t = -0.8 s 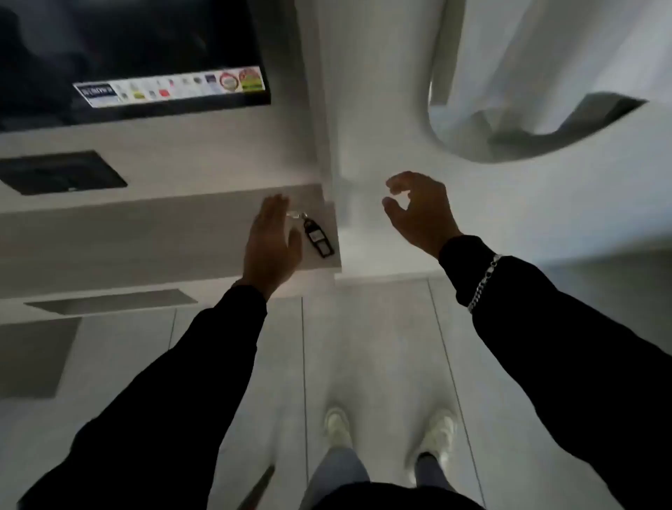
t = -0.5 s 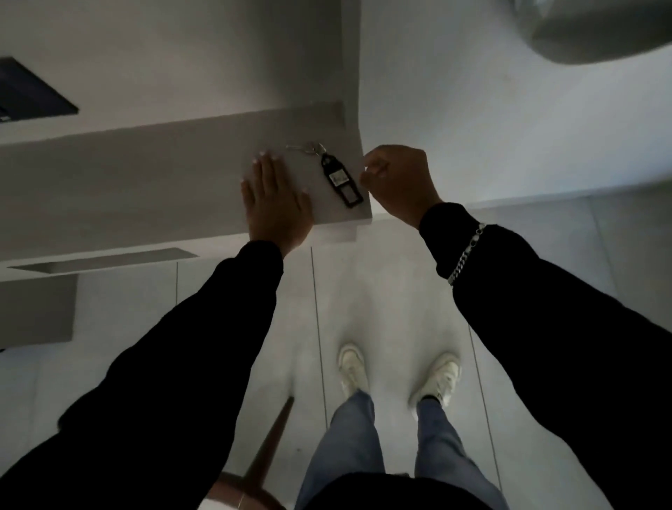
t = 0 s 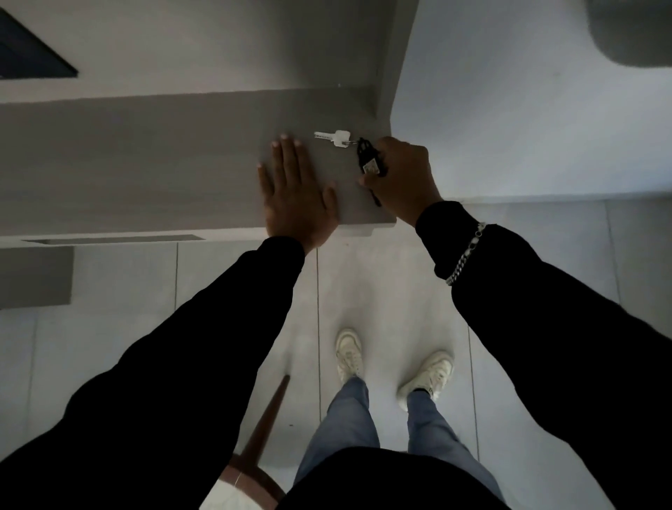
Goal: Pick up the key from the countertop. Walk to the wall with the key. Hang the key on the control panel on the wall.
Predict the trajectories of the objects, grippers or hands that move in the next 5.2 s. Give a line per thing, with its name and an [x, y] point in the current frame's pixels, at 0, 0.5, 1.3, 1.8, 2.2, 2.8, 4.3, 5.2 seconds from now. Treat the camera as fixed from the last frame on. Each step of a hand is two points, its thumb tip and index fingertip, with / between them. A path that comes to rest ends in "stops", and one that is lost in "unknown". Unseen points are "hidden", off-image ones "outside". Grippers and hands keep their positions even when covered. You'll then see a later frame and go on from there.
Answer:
key with black numbered tag: [369, 164] [403, 199] outside outside outside outside hidden hidden
left hand: [329, 183]/[294, 148] [331, 184]/[297, 146] outside outside outside outside unknown
right hand: [363, 178]/[375, 167] [411, 185]/[403, 183] outside outside outside outside unknown

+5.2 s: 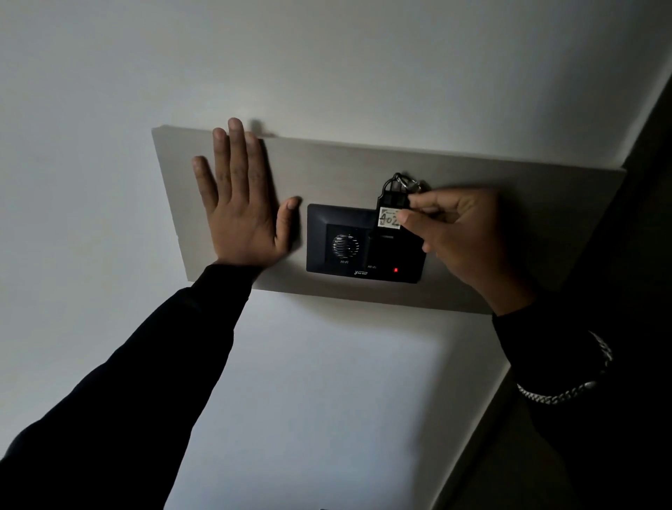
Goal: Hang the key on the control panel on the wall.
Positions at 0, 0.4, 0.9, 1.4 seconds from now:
right hand: [399, 208]/[404, 193] [402, 199]/[411, 165] [409, 178]/[395, 165] [404, 194]/[392, 178]

